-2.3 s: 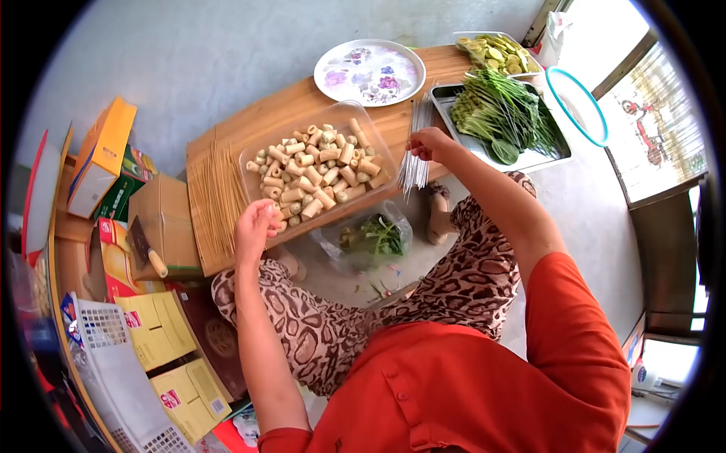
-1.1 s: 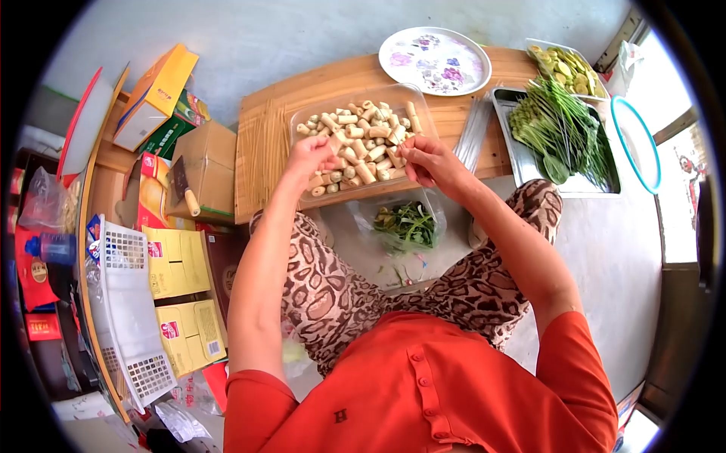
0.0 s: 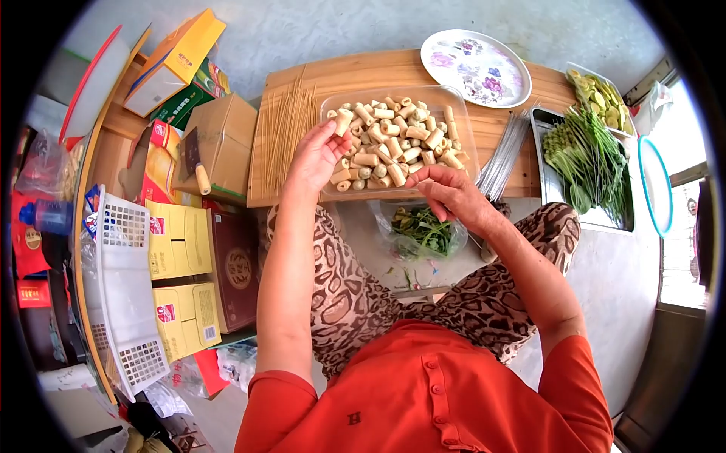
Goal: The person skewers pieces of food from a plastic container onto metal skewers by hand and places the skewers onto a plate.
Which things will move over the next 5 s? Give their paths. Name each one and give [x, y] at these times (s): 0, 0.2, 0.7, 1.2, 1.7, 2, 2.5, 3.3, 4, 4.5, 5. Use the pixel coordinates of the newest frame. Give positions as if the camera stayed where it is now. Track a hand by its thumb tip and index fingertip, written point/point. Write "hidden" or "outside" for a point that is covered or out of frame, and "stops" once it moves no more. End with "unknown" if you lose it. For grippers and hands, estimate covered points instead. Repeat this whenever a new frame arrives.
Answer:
thin metal skewer: [383, 162] [383, 162] [385, 164] [392, 162] [412, 147] [415, 151] [399, 164] [392, 163] [394, 162] [397, 163] [400, 163]
beige food roll: [343, 122] [343, 123] [346, 123] [361, 125] [402, 134] [406, 139] [398, 156] [393, 156] stops
beige food roll: hidden hidden hidden hidden hidden hidden [352, 126] [352, 124] [359, 124] [365, 128] [381, 135]
left hand: [331, 122]/[340, 120] [333, 123]/[340, 121] [336, 124]/[342, 122] [348, 125]/[353, 124] [378, 137]/[379, 136] [364, 163]/[365, 154] [349, 127]/[352, 122] [345, 125]/[348, 122] [351, 128]/[354, 122] [358, 131]/[360, 125] [372, 136]/[373, 129]
right hand: [422, 185]/[410, 189] [421, 185]/[409, 189] [422, 188]/[411, 190] [421, 184]/[409, 187] [428, 166]/[416, 168] [432, 169]/[420, 172] [431, 183]/[422, 187] [427, 183]/[417, 187] [426, 184]/[417, 189] [422, 185]/[414, 187] [417, 184]/[412, 187]

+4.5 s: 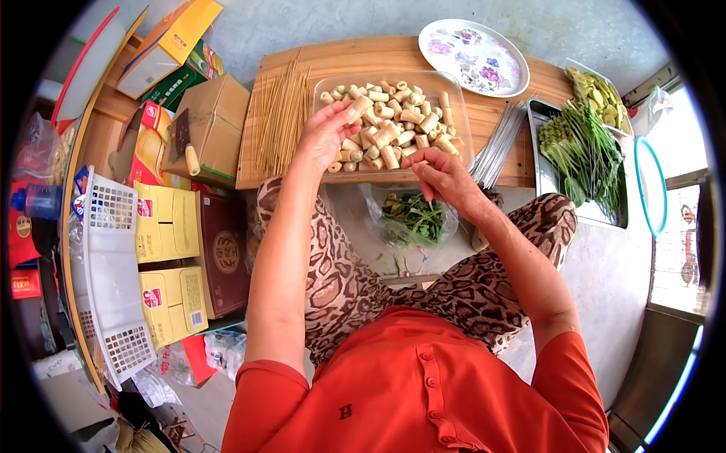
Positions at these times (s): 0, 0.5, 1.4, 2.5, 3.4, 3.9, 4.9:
thin metal skewer: [390, 143] [394, 142] [404, 142] [386, 155] [391, 148] [413, 129] [397, 149]
beige food roll: [386, 135] [384, 132] [399, 134] [383, 149] [390, 143] [411, 121] [395, 145]
beige food roll: [358, 108] [375, 115] [390, 121] [374, 137] [378, 133] [403, 109] [386, 134]
beige food roll: hidden hidden hidden [343, 109] [362, 115] [397, 99] [376, 126]
left hand: [352, 110]/[353, 105] [366, 115]/[367, 109] [335, 153]/[340, 150] [333, 108]/[334, 107] [355, 112]/[353, 109] [366, 116]/[366, 114] [343, 108]/[343, 107]
right hand: [416, 165]/[406, 168] [410, 165]/[405, 167] [418, 160]/[413, 164] [409, 175]/[403, 177] [410, 167]/[403, 172] [427, 147]/[417, 151] [418, 167]/[413, 171]

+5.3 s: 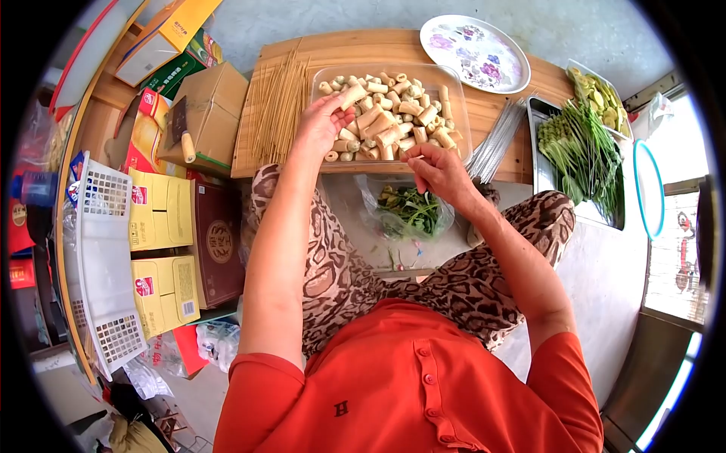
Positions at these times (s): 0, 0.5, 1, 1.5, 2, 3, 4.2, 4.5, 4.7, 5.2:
thin metal skewer: [389, 138] [391, 138] [393, 136] [386, 132] [381, 127] [404, 119] [492, 104] [492, 97] [494, 81] [494, 73]
beige food roll: [388, 136] [390, 136] [392, 133] [383, 127] [373, 118] [394, 106] [492, 81] [492, 74] [494, 62] [492, 58]
beige food roll: [379, 125] [381, 124] [383, 122] [374, 114] [364, 108] [385, 98] [491, 76] [491, 69] [493, 57] [491, 53]
beige food roll: [370, 117] [372, 115] [374, 112] [365, 105] [355, 99] [376, 88] [490, 69] [491, 63] [492, 52] [491, 49]
beige food roll: [353, 96] [356, 96] [366, 101] [357, 94] [344, 92] [365, 81] [489, 64] [490, 60] [490, 48] [490, 44]
left hand: [342, 96]/[344, 95] [346, 97]/[347, 95] [358, 101]/[358, 98] [357, 99]/[353, 91] [345, 96]/[341, 92] [348, 95]/[340, 92] [356, 101]/[358, 100] [357, 102]/[361, 101] [359, 102]/[364, 102] [364, 103]/[368, 102]
right hand: [412, 162]/[408, 164] [411, 162]/[408, 164] [413, 160]/[409, 162] [408, 156]/[405, 160] [410, 156]/[407, 159] [423, 146]/[419, 151] [497, 125]/[491, 129] [494, 119]/[489, 121] [493, 99]/[488, 103] [501, 127]/[499, 128]

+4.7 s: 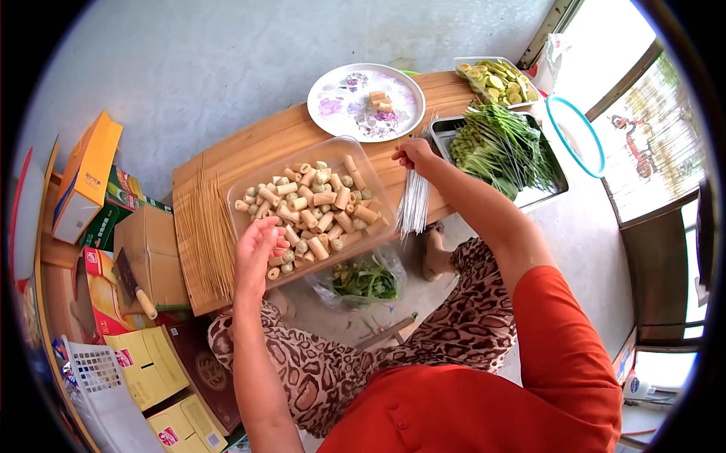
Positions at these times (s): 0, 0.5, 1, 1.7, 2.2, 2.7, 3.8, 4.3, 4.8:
thin metal skewer: hidden hidden [417, 187] [416, 165] [368, 170] [359, 202] [308, 250] stops
beige food roll: hidden hidden hidden hidden hidden [311, 220] [253, 211] [253, 213] [259, 216]
left hand: [273, 228]/[278, 222] [277, 228]/[281, 221] [275, 229]/[279, 222] [292, 225]/[295, 217] [289, 224]/[291, 217] [316, 230]/[314, 219] [245, 213]/[252, 210] [245, 213]/[252, 211] [252, 217]/[256, 212]
right hand: [398, 145]/[394, 151] [416, 169]/[414, 170] [418, 191]/[422, 200] [409, 177]/[408, 181] [377, 190]/[372, 195] [367, 209]/[362, 216] [347, 259]/[345, 270] stops

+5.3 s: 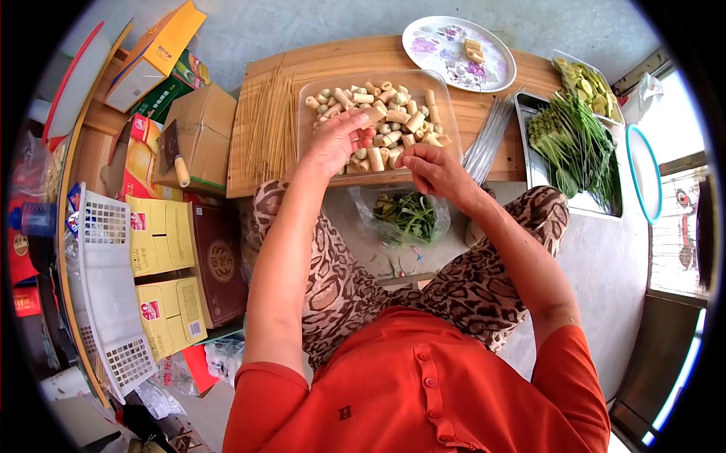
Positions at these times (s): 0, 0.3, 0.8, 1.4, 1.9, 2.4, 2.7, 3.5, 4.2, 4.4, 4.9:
thin metal skewer: [388, 140] [400, 131] [406, 132] [379, 145] [378, 147] [378, 147] [378, 147] [398, 132] [405, 135] [394, 144] hidden
beige food roll: [372, 116] [384, 110] [391, 111] [369, 132] [367, 136] [368, 135] [368, 135] [386, 114] [393, 117] [380, 127] hidden
beige food roll: hidden hidden [381, 154] [336, 107] [330, 106] [332, 104] [341, 108] [378, 103] [384, 106] [371, 118] hidden
beige food roll: hidden hidden hidden hidden hidden hidden hidden hidden [363, 146] [348, 120] [336, 112]
left hand: [366, 115]/[370, 111] [374, 131]/[374, 131] [376, 155]/[374, 146] [326, 108]/[331, 108] [321, 107]/[325, 109] [323, 106]/[327, 107] [331, 107]/[335, 107] [355, 113]/[361, 119] [357, 146]/[353, 146] [342, 120]/[344, 119] [326, 111]/[331, 113]
right hand: [406, 158]/[403, 170] [414, 148]/[406, 160] [419, 150]/[412, 161] [407, 168]/[404, 178] [406, 169]/[401, 181] unknown

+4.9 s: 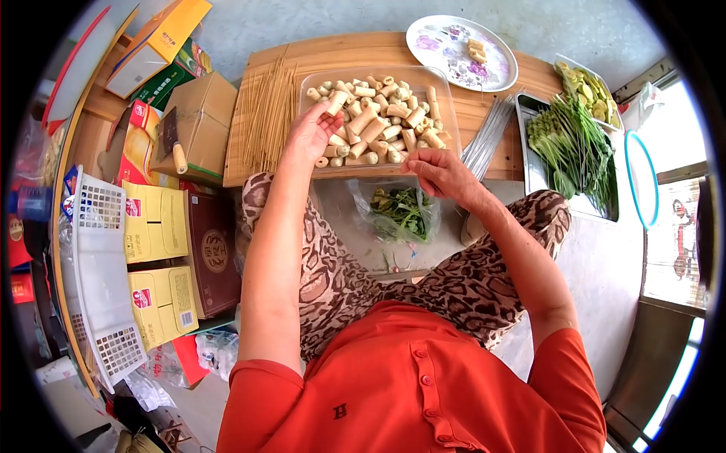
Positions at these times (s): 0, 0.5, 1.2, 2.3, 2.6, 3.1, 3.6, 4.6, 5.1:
thin metal skewer: hidden hidden [383, 144] [401, 137] [403, 138] [391, 138] [385, 143] [385, 142] [403, 145]
beige food roll: hidden hidden [373, 129] [392, 123] [392, 127] [386, 130] [380, 136] [381, 135] [390, 135]
beige food roll: hidden hidden [362, 120] [383, 113] [384, 115] [376, 120] [369, 126] [370, 126] [382, 125]
beige food roll: [337, 102] [337, 102] [347, 105] [375, 104] [377, 106] [365, 111] [359, 117] [360, 117] [374, 115]
beige food roll: hidden hidden hidden [359, 146] [358, 146] [336, 101] [335, 100] [339, 100] [335, 105]
left hand: [326, 101]/[332, 103] [327, 101]/[331, 102] [338, 102]/[339, 100] [361, 146]/[348, 139] [361, 155]/[348, 142] [332, 104]/[333, 106] [326, 101]/[332, 104] [331, 101]/[335, 104] [322, 107]/[329, 110]

